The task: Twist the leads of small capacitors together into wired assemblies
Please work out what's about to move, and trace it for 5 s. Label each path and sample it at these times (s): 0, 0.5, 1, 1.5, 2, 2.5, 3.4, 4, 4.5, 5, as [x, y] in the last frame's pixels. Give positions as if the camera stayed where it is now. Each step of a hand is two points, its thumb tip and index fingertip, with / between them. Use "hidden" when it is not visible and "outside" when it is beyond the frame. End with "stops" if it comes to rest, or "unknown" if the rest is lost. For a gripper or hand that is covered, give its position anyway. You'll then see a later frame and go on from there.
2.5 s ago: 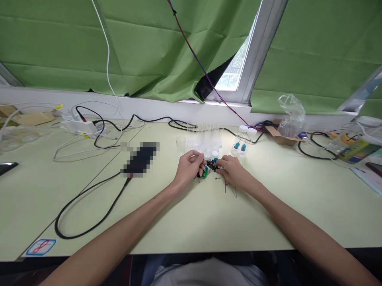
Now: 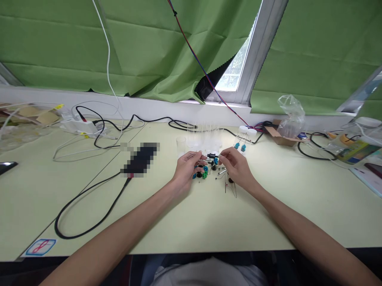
small black capacitor assembly with wire leads: [211, 156] [211, 156] [212, 157] [212, 158] [215, 159] [217, 161] [216, 158] stops
left hand: [205, 151]/[202, 157] [204, 152]/[203, 157] [206, 152]/[203, 157] [210, 154]/[205, 157] [214, 158]/[209, 159] [215, 160]/[212, 160] [214, 158]/[211, 157] [212, 156]/[209, 156] stops
right hand: [220, 156]/[221, 158] [220, 156]/[221, 159] [220, 153]/[222, 165] [219, 153]/[221, 166] [219, 154]/[220, 168] [221, 151]/[222, 172] [221, 153]/[220, 166] [218, 157]/[217, 160] [219, 155]/[217, 160] [219, 158]/[219, 158]

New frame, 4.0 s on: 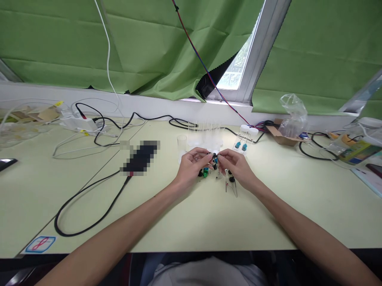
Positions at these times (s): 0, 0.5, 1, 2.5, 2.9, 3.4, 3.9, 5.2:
right hand: [220, 156]/[218, 159] [220, 154]/[218, 158] [220, 157]/[220, 156] [218, 156]/[219, 165] [218, 155]/[218, 163] [214, 161]/[218, 166] [213, 163]/[216, 160] [216, 159]/[216, 158]

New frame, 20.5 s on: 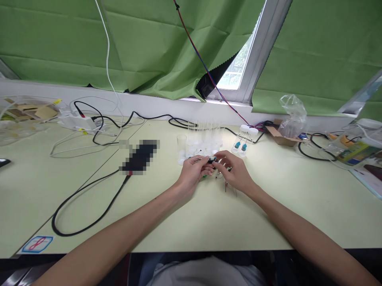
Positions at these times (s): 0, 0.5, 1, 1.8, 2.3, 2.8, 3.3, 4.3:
small black capacitor assembly with wire leads: [211, 160] [211, 160] [211, 161] [211, 162] [211, 161] [211, 161] [212, 162] [222, 178]
left hand: [210, 157]/[210, 161] [209, 157]/[209, 161] [210, 156]/[209, 161] [210, 157]/[210, 161] [210, 157]/[209, 161] [212, 156]/[210, 162] [213, 156]/[212, 163] [226, 169]/[219, 180]
right hand: [215, 163]/[214, 158] [215, 163]/[214, 158] [215, 163]/[214, 158] [215, 163]/[214, 159] [214, 164]/[214, 159] [215, 164]/[214, 160] [216, 163]/[214, 162] [218, 157]/[220, 165]

